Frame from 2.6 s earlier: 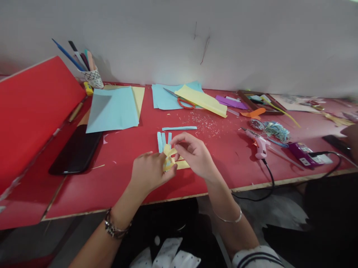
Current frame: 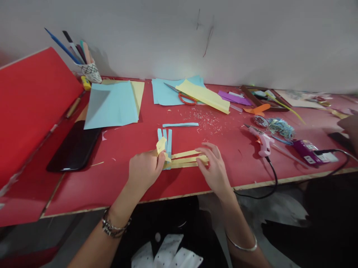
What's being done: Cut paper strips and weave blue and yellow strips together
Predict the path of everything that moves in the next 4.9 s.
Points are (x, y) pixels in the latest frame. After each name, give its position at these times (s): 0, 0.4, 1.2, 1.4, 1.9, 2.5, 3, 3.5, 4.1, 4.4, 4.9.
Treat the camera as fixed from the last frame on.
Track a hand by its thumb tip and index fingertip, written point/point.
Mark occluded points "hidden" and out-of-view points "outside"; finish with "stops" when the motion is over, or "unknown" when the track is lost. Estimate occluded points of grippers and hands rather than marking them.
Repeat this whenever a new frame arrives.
left hand: (159, 152)/(156, 157) (159, 152)/(157, 155) (159, 151)/(157, 159) (159, 151)/(154, 163) (156, 152)/(151, 165) (156, 152)/(151, 165) (160, 154)/(153, 163) (167, 155)/(156, 164) (162, 154)/(157, 161) stops
right hand: (201, 158)/(195, 152) (199, 158)/(197, 161) (197, 155)/(197, 160) (186, 148)/(189, 157) (166, 147)/(166, 154) (166, 150)/(166, 156) (168, 147)/(170, 148) (168, 148)/(168, 150) (179, 147)/(177, 153) (199, 160)/(199, 155) (193, 155)/(186, 153)

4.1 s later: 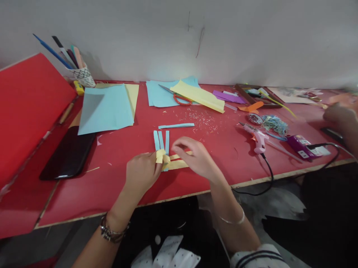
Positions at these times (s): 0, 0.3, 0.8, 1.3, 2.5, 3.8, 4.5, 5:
folded blue paper strip: (177, 126) (177, 126) (177, 126) (177, 126) (174, 124) (177, 162) (172, 171) (175, 174)
left hand: (158, 156)/(154, 163) (157, 156)/(156, 159) (156, 155)/(154, 160) (164, 159)/(159, 161) (157, 158)/(159, 160) (156, 155)/(157, 160) (159, 151)/(154, 167) (159, 153)/(160, 157)
right hand: (175, 149)/(173, 154) (196, 160)/(196, 155) (189, 155)/(183, 154) (164, 152)/(158, 146) (186, 126)/(183, 126) (182, 165)/(178, 167) (178, 176)/(170, 181) (181, 178)/(173, 182)

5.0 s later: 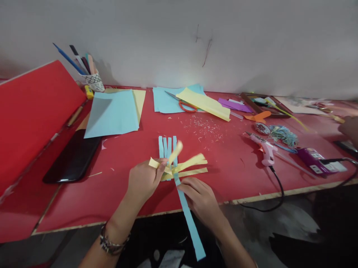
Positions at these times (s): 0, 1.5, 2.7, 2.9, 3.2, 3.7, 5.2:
woven yellow and blue paper strips: (171, 167) (176, 167) (174, 173) (174, 174) (174, 174) (174, 174) (167, 168)
folded blue paper strip: (178, 185) (181, 182) (178, 182) (179, 182) (178, 182) (178, 182) (174, 154)
left hand: (163, 161)/(163, 165) (166, 169)/(166, 169) (196, 168)/(201, 162) (197, 168)/(198, 167) (199, 168)/(193, 170) (195, 162)/(199, 164) (166, 164)/(166, 172)
right hand: (184, 189)/(176, 192) (182, 188)/(177, 188) (183, 186)/(178, 189) (182, 186)/(176, 188) (183, 186)/(177, 188) (182, 187)/(176, 187) (177, 170)/(177, 173)

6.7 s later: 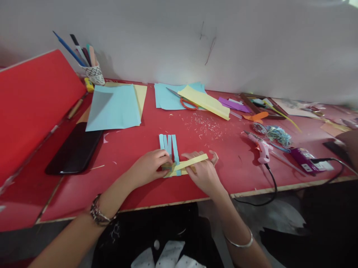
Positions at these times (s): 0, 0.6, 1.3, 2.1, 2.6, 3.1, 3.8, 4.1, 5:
left hand: (168, 169)/(170, 168) (169, 178)/(172, 167) (164, 178)/(165, 166) (167, 176)/(165, 165) (167, 175)/(166, 165) (166, 178)/(165, 166) (166, 175)/(166, 166) (166, 178)/(165, 166) (163, 175)/(164, 174)
right hand: (189, 164)/(181, 160) (204, 161)/(195, 159) (184, 174)/(180, 167) (183, 172)/(179, 167) (178, 174)/(175, 166) (177, 176)/(172, 167) (175, 176)/(172, 165) (173, 177)/(171, 164) (173, 177)/(171, 167)

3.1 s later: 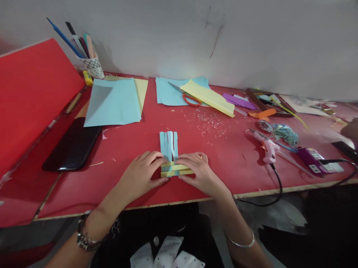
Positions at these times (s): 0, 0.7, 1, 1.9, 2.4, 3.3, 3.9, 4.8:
left hand: (166, 176)/(166, 164) (167, 174)/(167, 164) (166, 177)/(166, 164) (164, 174)/(165, 173) (164, 173)/(165, 173) (164, 174)/(165, 163) (165, 172)/(164, 166) (165, 173)/(164, 167)
right hand: (178, 175)/(173, 165) (176, 175)/(173, 164) (174, 175)/(171, 162) (174, 176)/(172, 166) (175, 175)/(173, 164) (174, 174)/(178, 168) (172, 174)/(175, 162) (191, 169)/(193, 170)

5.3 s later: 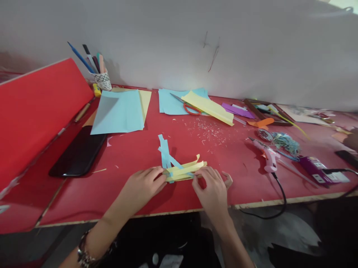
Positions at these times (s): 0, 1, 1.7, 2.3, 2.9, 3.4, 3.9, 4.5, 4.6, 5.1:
woven yellow and blue paper strips: (177, 170) (177, 153) (182, 164) (178, 144) (173, 146) (172, 144) stops
folded blue paper strip: (177, 164) (236, 165) (237, 146) (216, 123) (213, 127) stops
left hand: (162, 178)/(163, 179) (166, 156)/(168, 159) (164, 171)/(170, 172) (159, 148)/(164, 149) (167, 153)/(166, 150) (167, 152)/(164, 153) (163, 144)/(161, 152) (163, 146)/(163, 152) (163, 146)/(162, 152) (166, 152)/(162, 154)
right hand: (200, 175)/(195, 179) (236, 166)/(237, 168) (238, 147)/(238, 148) (218, 123)/(219, 121) (182, 153)/(181, 149) (188, 138)/(181, 141) (176, 144)/(178, 150) (174, 151)/(175, 152) stops

